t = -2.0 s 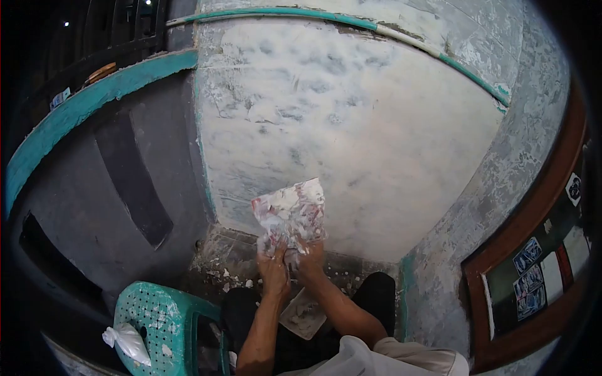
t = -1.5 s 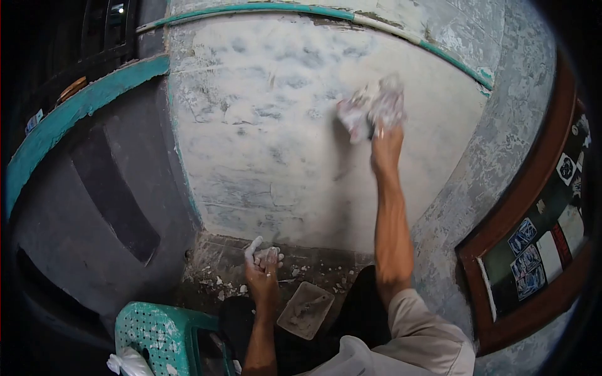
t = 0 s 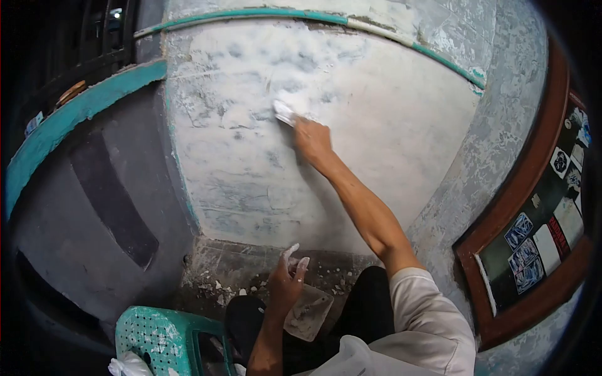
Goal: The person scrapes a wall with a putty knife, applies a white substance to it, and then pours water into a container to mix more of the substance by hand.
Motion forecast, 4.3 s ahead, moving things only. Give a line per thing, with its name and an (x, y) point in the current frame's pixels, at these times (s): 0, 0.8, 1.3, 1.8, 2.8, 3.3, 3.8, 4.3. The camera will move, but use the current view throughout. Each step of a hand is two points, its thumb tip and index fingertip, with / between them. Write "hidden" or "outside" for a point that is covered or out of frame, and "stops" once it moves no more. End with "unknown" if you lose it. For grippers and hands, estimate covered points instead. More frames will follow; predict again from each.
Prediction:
red plastic spreader coated in white putty: (288, 115) (318, 90) (296, 68) (317, 30) (319, 37) (293, 57) (321, 36) (368, 58)
right hand: (302, 128)/(302, 116) (333, 104)/(327, 95) (300, 81)/(295, 66) (310, 40)/(311, 25) (309, 45)/(309, 48) (296, 73)/(289, 53) (315, 47)/(315, 33) (366, 74)/(368, 69)

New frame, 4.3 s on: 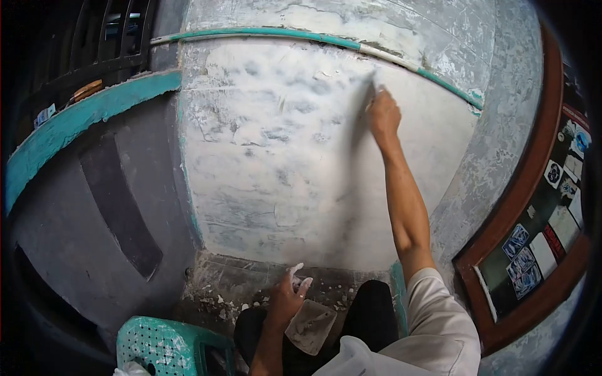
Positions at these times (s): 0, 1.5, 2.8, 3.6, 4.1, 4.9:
red plastic spreader coated in white putty: (378, 84) (283, 83) (323, 73) (448, 116) (311, 93) (215, 81)
left hand: (310, 282)/(300, 268) (310, 277)/(299, 261) (314, 282)/(303, 266) (328, 290)/(317, 274) (322, 287)/(312, 268) (314, 288)/(305, 270)
right hand: (375, 99)/(377, 93) (283, 95)/(278, 85) (326, 78)/(321, 76) (443, 125)/(446, 123) (306, 104)/(307, 98) (223, 74)/(227, 73)

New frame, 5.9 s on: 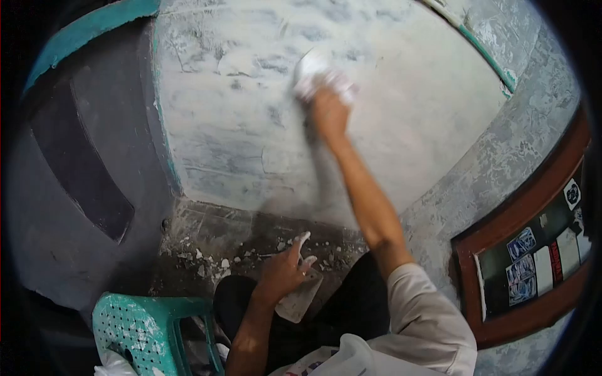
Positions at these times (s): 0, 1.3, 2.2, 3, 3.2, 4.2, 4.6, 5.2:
red plastic spreader coated in white putty: (324, 80) (360, 8) outside outside outside (279, 17) outside (219, 55)
left hand: (315, 260)/(304, 236) (304, 263)/(293, 236) (302, 261)/(290, 236) stops
right hand: (321, 98)/(321, 83) (366, 24)/outside outside (333, 12)/outside (380, 13)/(380, 11) (271, 32)/(267, 21) outside (224, 63)/(227, 63)

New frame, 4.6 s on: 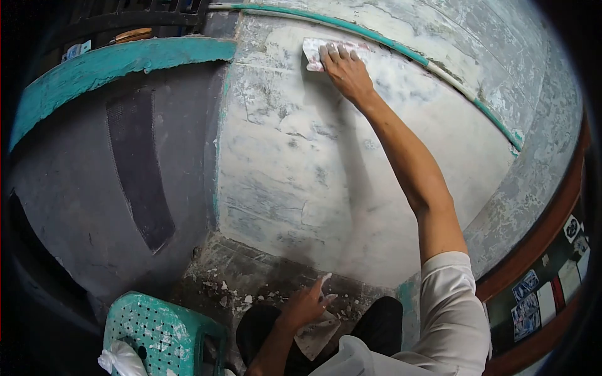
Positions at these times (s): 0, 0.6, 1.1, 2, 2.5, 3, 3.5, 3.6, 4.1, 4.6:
red plastic spreader coated in white putty: (332, 55) (287, 117) (291, 73) (302, 188) (398, 85) (302, 174) (322, 158) (326, 154) (367, 265) (431, 165)
left hand: (332, 297)/(324, 276) (332, 298)/(322, 279) (335, 296)/(327, 277) (338, 302)/(331, 283) (339, 302)/(334, 282) (336, 303)/(330, 281) (331, 302)/(326, 280) (329, 302)/(323, 280) (327, 303)/(320, 283) (329, 305)/(323, 286)
right hand: (331, 64)/(326, 48) (290, 125)/(291, 125) (283, 84)/(285, 81) (309, 198)/(308, 190) (393, 101)/(395, 95) (303, 179)/(301, 173) (323, 134)/(322, 129) (336, 156)/(330, 148) (376, 273)/(372, 263) (425, 181)/(427, 173)

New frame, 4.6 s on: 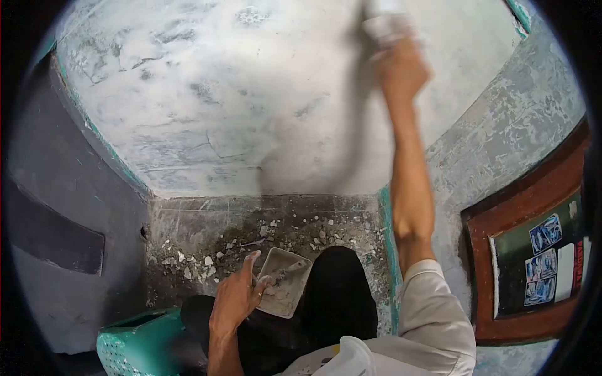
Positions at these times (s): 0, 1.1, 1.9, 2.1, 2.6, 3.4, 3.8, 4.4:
red plastic spreader coated in white putty: (388, 23) (167, 252) (156, 270) (166, 274) (193, 276) (179, 271) (162, 275) (160, 273)
metal putty knife: (285, 274) (278, 269) (268, 230) (240, 270) (236, 265) (241, 240) (226, 269) (227, 262)
left hand: (267, 281)/(253, 254) (178, 271)/(163, 260) (136, 287)/(134, 273) (144, 286)/(140, 273) (173, 279)/(168, 268) (157, 278)/(159, 273) (142, 285)/(148, 276) (137, 288)/(143, 278)
right hand: (381, 52)/(383, 38) (288, 270)/(287, 266) (291, 255)/(275, 238) (276, 279)/(251, 270) (253, 283)/(246, 270) (237, 245)/(241, 240) (254, 283)/(232, 272) (263, 275)/(229, 265)

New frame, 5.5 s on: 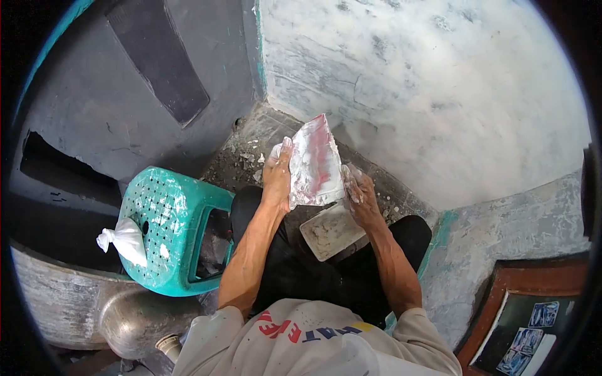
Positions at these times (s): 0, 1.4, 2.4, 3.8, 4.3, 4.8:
red plastic spreader coated in white putty: (313, 163) (304, 152) (299, 143) (305, 157) (306, 161) (313, 166)
left hand: (289, 143)/(300, 142) (276, 138)/(287, 136) (271, 143)/(272, 140) (281, 143)/(289, 138) (292, 140)/(297, 134) (291, 142)/(298, 133)
right hand: (340, 192)/(340, 171) (351, 180)/(344, 174) (358, 183)/(360, 181) (312, 234)/(313, 232) (320, 227)/(322, 227) (325, 233)/(325, 232)

